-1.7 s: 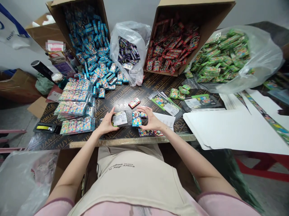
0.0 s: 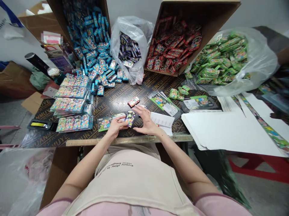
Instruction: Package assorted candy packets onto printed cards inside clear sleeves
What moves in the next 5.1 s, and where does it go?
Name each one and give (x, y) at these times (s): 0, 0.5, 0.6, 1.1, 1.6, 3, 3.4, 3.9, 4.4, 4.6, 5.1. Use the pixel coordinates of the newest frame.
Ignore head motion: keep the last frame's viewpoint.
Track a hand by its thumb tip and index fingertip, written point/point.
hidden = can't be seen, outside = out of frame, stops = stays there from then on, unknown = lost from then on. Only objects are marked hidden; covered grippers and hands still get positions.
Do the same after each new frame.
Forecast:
clear sleeve with printed card: (110, 122) (117, 121) (117, 121) (118, 119) (115, 121) (118, 122) (114, 121) (122, 124) (124, 122) (121, 119) (123, 120)
purple candy packet: (130, 119) (136, 118) (135, 119) (132, 117) hidden (135, 120) (144, 99) stops
red candy packet: (134, 102) (134, 102) (134, 102) (134, 102) (132, 102) (132, 110) stops
left hand: (130, 123)/(127, 118) (120, 128)/(120, 109) (121, 129)/(119, 108) (122, 126)/(115, 104) (121, 127)/(118, 109) (121, 126)/(121, 119) (120, 125)/(117, 115) (126, 130)/(122, 117) (116, 125)/(124, 114) (115, 121)/(127, 112) (116, 124)/(130, 117)
right hand: (134, 127)/(130, 111) (138, 123)/(135, 110) (137, 126)/(133, 112) (133, 123)/(132, 108) (132, 109)/(132, 95) (135, 123)/(134, 122) (136, 116)/(135, 116) (130, 121)/(127, 124) (133, 125)/(133, 127) (135, 120)/(131, 120) (131, 124)/(127, 123)

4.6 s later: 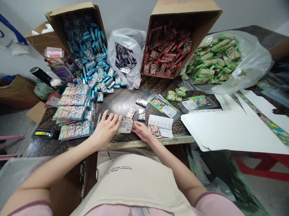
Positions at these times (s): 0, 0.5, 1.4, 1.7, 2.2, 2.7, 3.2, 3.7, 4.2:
clear sleeve with printed card: (119, 125) (120, 126) (119, 133) (118, 132) (111, 134) (94, 133) (114, 141) (119, 127) (123, 125)
blue candy packet: hidden (128, 122) (125, 128) (126, 128) (122, 128) (134, 109) (129, 94) stops
red candy packet: (131, 113) (131, 113) (131, 113) (131, 113) (131, 113) (131, 113) (131, 116) (138, 117) (133, 123)
left hand: (113, 127)/(124, 117) (115, 130)/(128, 123) (113, 134)/(122, 126) (112, 133)/(121, 126) (106, 136)/(111, 126) (93, 141)/(89, 125) (125, 150)/(124, 130) (127, 135)/(123, 118) (130, 134)/(126, 118)
right hand: (134, 125)/(130, 125) (129, 129)/(126, 128) (132, 137)/(125, 131) (126, 133)/(124, 131) (126, 137)/(123, 134) (134, 110)/(136, 107) (130, 120)/(126, 106) (137, 125)/(141, 110) (135, 132)/(136, 114)

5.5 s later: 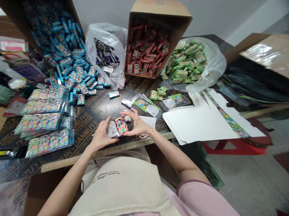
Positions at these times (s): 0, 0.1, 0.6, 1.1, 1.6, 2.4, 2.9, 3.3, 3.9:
clear sleeve with printed card: (110, 130) (107, 128) (110, 131) (110, 128) (100, 134) (89, 140) (89, 140) (101, 133) (103, 128)
green candy packet: (154, 95) (154, 95) (154, 95) (154, 95) (154, 94) (114, 126) (110, 131) (121, 124) (115, 122)
left hand: (117, 137)/(110, 116) (115, 135)/(108, 115) (117, 138)/(109, 115) (118, 135)/(106, 113) (113, 135)/(109, 120) (105, 122)/(110, 126) (112, 130)/(110, 129) (106, 140)/(104, 121) (109, 136)/(102, 113)
right hand: (124, 135)/(121, 114) (127, 134)/(124, 111) (123, 136)/(117, 117) (119, 137)/(115, 121) (153, 97)/(149, 86) (115, 135)/(113, 112) (112, 141)/(109, 121) (120, 131)/(119, 117) (117, 131)/(109, 113)

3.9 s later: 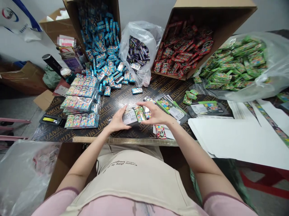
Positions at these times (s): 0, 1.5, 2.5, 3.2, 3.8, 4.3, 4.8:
clear sleeve with printed card: (126, 118) (132, 123) (139, 124) (137, 122) stops
green candy packet: (140, 113) (132, 111) hidden hidden hidden hidden hidden
white label sheet: (167, 131) (167, 131) (167, 131) (163, 114) (149, 112) (147, 115) (144, 134)
left hand: (130, 126)/(127, 105) (128, 112)/(128, 109) (133, 112)/(136, 111) (158, 116)/(151, 110) (143, 112)/(131, 106) (141, 114)/(138, 111) (143, 122)/(143, 119)
right hand: (141, 123)/(136, 104) (138, 110)/(139, 106) (142, 116)/(139, 110) (174, 111)/(172, 111) (160, 114)/(162, 105) (155, 117)/(154, 113) (153, 121)/(156, 123)

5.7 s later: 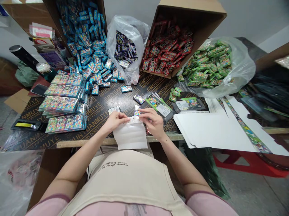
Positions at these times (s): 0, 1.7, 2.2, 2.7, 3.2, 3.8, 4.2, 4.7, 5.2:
clear sleeve with printed card: (115, 114) (115, 114) (120, 121) (121, 123) (116, 125) (115, 113) (121, 106) (113, 126) (111, 125)
red candy packet: (149, 129) hidden (153, 118) stops
white label sheet: (131, 132) (153, 126) (147, 128) stops
left hand: (132, 120)/(128, 124) (146, 116)/(143, 118) (116, 111)/(115, 107) (121, 112)/(121, 112) (122, 113)/(121, 114) (111, 105)/(109, 105) (111, 115)/(105, 109) (117, 114)/(118, 115) (115, 115)/(115, 115)

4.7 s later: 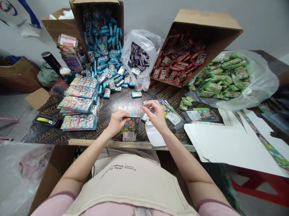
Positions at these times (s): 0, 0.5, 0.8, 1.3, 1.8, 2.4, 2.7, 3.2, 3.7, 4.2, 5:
clear sleeve with printed card: (131, 128) (129, 127) (128, 128) (116, 123) (77, 121) stops
clear sleeve with printed card: (170, 115) (170, 115) (170, 115) (170, 115) (170, 115) (167, 109) (168, 110) (176, 101) (130, 123) (128, 131) (127, 122)
left hand: (130, 118)/(130, 119) (128, 118)/(128, 119) (131, 118)/(127, 119) (112, 127)/(115, 122) (95, 129)/(91, 121) (100, 130)/(98, 124) (107, 130)/(108, 125) (118, 125)/(118, 117) (128, 118)/(139, 120) (132, 131)/(136, 124) unknown
right hand: (142, 108)/(142, 107) (128, 114)/(131, 117) (127, 114)/(131, 115) (141, 106)/(139, 106) (135, 115)/(135, 115) (160, 113)/(166, 105) (167, 112)/(173, 107) (183, 97)/(182, 100) (135, 117)/(143, 106) (133, 130)/(130, 119) (131, 129)/(129, 123)

